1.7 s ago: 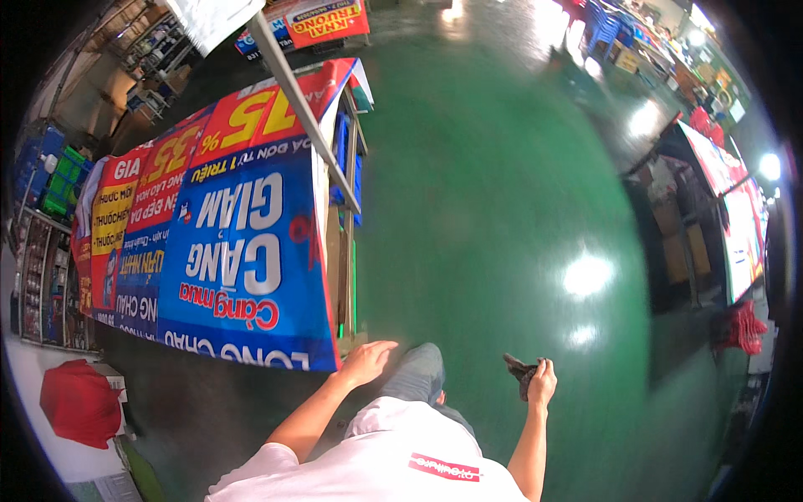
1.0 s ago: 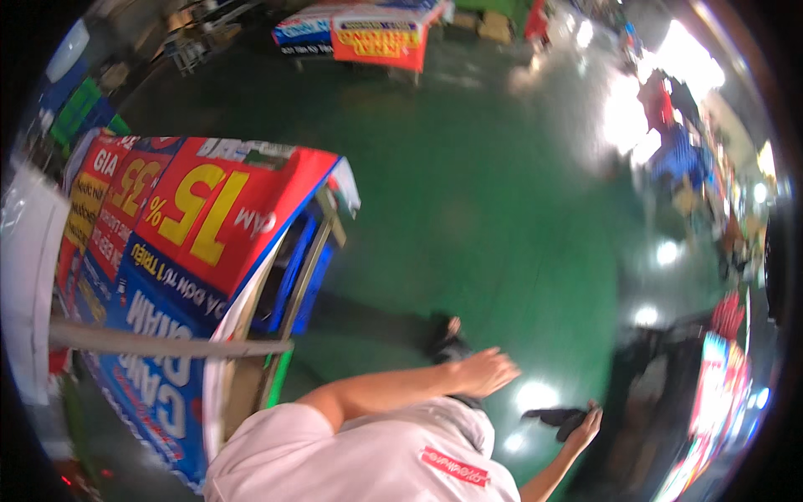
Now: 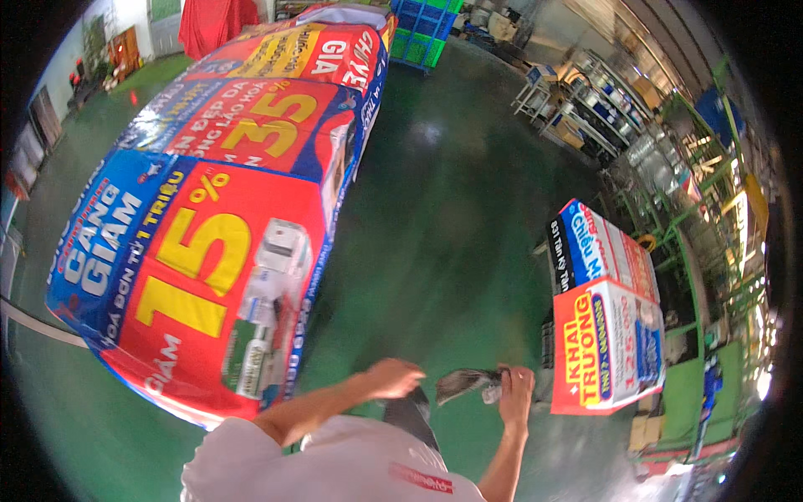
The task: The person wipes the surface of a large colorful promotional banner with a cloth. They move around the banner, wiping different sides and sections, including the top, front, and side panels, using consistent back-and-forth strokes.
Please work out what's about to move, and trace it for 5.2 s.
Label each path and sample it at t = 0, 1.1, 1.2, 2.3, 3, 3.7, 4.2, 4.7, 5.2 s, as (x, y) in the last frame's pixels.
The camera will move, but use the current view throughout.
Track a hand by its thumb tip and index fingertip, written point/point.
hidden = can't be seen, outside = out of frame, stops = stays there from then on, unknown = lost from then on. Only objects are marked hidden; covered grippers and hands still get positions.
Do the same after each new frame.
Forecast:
dark grey cloth: (469, 383) (443, 42) (436, 38) (335, 11) (323, 12) (316, 11) (294, 34) (317, 30) (318, 24)
left hand: (413, 389)/(422, 378) (440, 29)/(442, 33) (432, 22)/(434, 26) (370, 15)/(356, 18) (372, 19)/(361, 15) (369, 16)/(359, 13) (363, 15)/(353, 12) (364, 26)/(353, 23) (362, 23)/(352, 25)
right hand: (506, 377)/(508, 370) (451, 52)/(450, 55) (445, 52)/(444, 54) (334, 10)/(328, 5) (327, 9)/(324, 11) (312, 9)/(310, 10) (303, 27)/(297, 31) (315, 23)/(310, 23) (322, 20)/(318, 20)

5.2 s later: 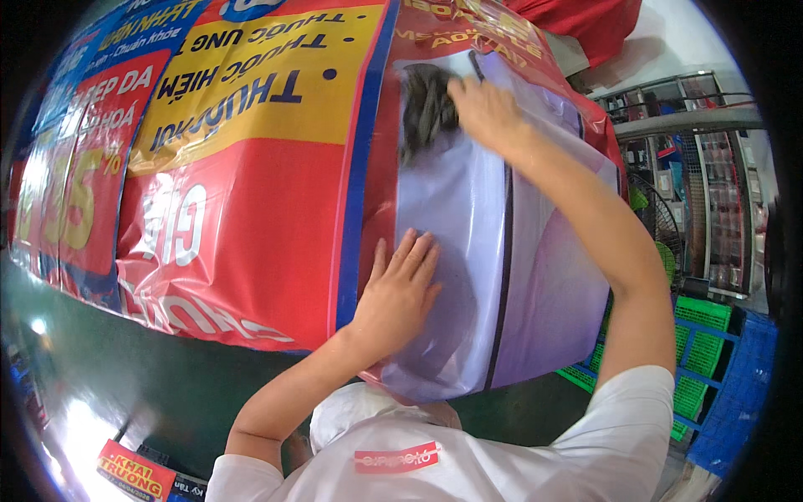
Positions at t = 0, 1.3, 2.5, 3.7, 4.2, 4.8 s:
dark grey cloth: (428, 110) (401, 152) (367, 258) (514, 152) (582, 168) (595, 180)
left hand: (436, 291)/(429, 245) (459, 180)/(452, 164) (392, 287)/(383, 261) (496, 245)/(493, 229) (572, 206)/(568, 194) (588, 220)/(585, 207)
right hand: (459, 114)/(455, 103) (522, 331)/(519, 314) (521, 332)/(520, 318) (552, 336)/(559, 322) (565, 335)/(576, 319) (562, 343)/(570, 328)

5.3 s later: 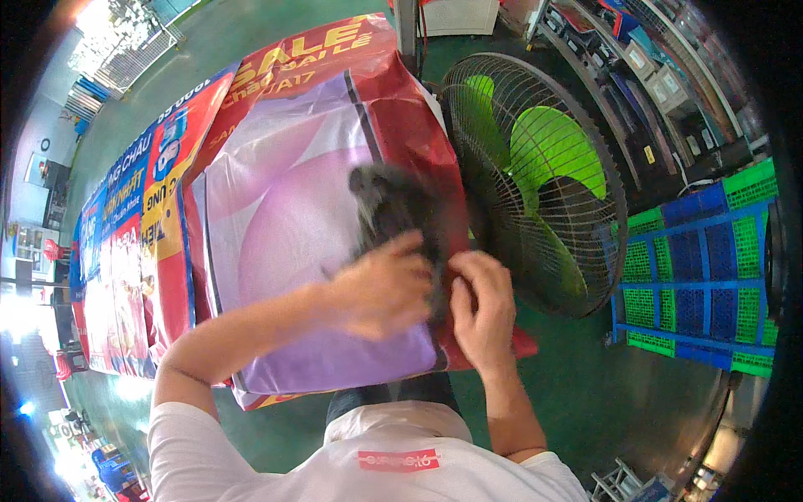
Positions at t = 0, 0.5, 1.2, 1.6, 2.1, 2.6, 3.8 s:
dark grey cloth: (395, 226) (408, 145) (274, 126) (384, 117) (386, 142) (445, 288) (333, 441)
left hand: (415, 310)/(405, 297) (393, 140)/(388, 136) (272, 133)/(269, 136) (391, 171)/(390, 164) (396, 179)/(389, 167) (452, 371)/(461, 346) (321, 435)/(307, 399)
right hand: (451, 289)/(455, 272) (453, 269)/(459, 262) (461, 273)/(466, 283) (458, 274)/(466, 278) (462, 260)/(463, 260) (525, 301)/(518, 290) (525, 293)/(529, 269)

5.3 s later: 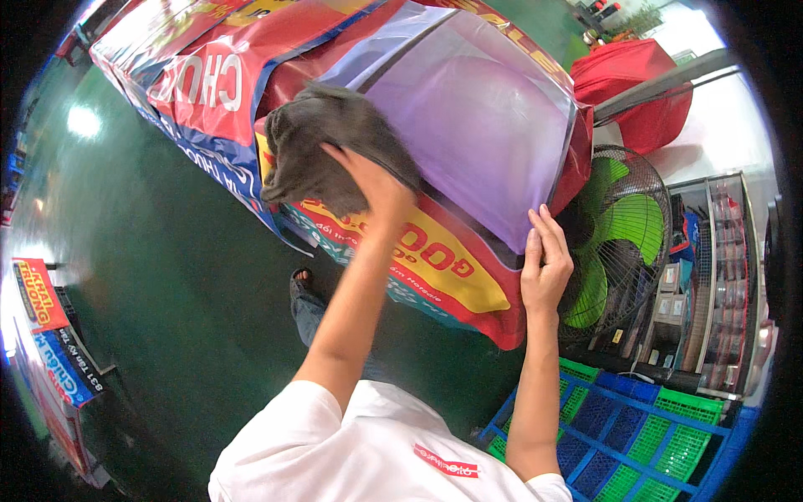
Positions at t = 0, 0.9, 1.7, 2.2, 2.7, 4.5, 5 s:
dark grey cloth: (333, 148) (440, 194) (439, 291) (366, 192) (315, 116) (271, 134) (215, 145)
left hand: (404, 155)/(378, 125) (499, 278)/(514, 251) (468, 264)/(455, 238) (431, 193)/(410, 172) (343, 105)/(340, 87) (258, 152)/(274, 139) (227, 128)/(225, 118)
right hand: (538, 232)/(538, 212) (551, 216)/(557, 194) (516, 216)/(524, 190) (530, 216)/(528, 191) (534, 215)/(533, 194) (486, 188)/(500, 160) (258, 145)/(264, 128)

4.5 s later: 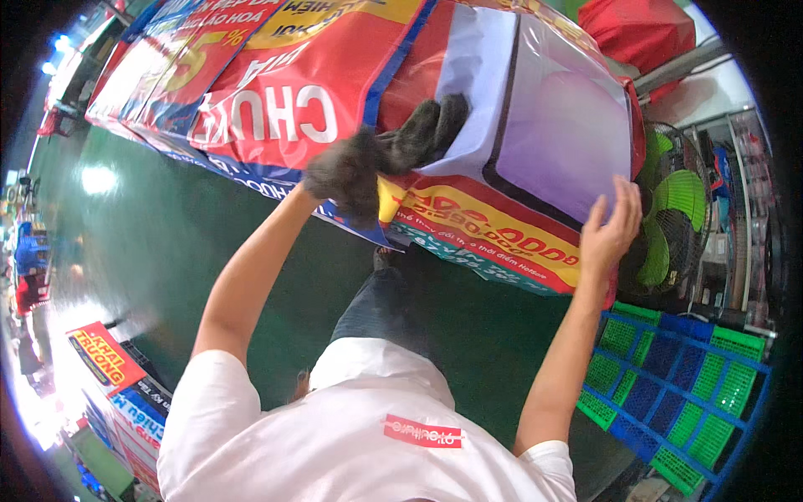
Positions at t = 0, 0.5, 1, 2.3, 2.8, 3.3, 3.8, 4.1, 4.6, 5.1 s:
dark grey cloth: (376, 157) (319, 177) (373, 112) (415, 95) outside (363, 21) (274, 46) (301, 59) (330, 28) (337, 1)
left hand: (373, 177)/(377, 160) (329, 159)/(318, 147) (360, 106)/(370, 94) (390, 124)/(421, 119) (329, 15)/(330, 9) (380, 15)/(389, 14) (280, 50)/(278, 47) (316, 73)/(322, 50) (341, 40)/(354, 30) (349, 1)/outside
right hand: (594, 196)/(603, 176) (390, 177)/(389, 159) (380, 152)/(393, 142) (382, 153)/(399, 149) (421, 39)/(439, 45) (423, 46)/(427, 52) (424, 48)/(429, 53) stops

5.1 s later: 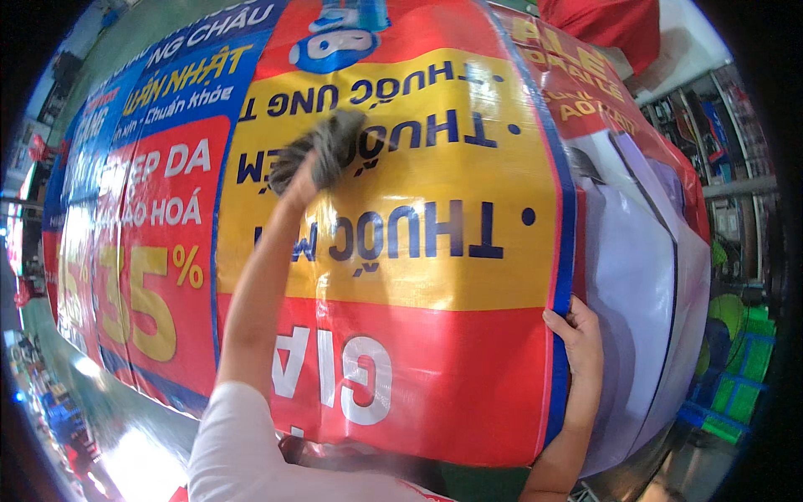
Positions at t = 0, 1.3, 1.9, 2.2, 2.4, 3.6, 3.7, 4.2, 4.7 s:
dark grey cloth: (320, 151) (361, 254) (481, 361) (492, 392) (480, 268) (309, 381) (273, 382) (255, 390) (260, 355)
left hand: (345, 150)/(354, 133) (366, 308)/(369, 278) (482, 433)/(507, 410) (495, 406)/(517, 367) (513, 272)/(512, 225) (289, 376)/(278, 363) (262, 376)/(246, 366) (256, 386)/(250, 372) (272, 428)/(264, 413)
right hand: (548, 313)/(547, 298) (536, 291)/(533, 286) (542, 375)/(541, 365) (547, 359)/(541, 349) (553, 359)/(547, 347) (570, 327)/(566, 314) (575, 328)/(571, 315) (571, 341)/(575, 324) (275, 403)/(261, 375)

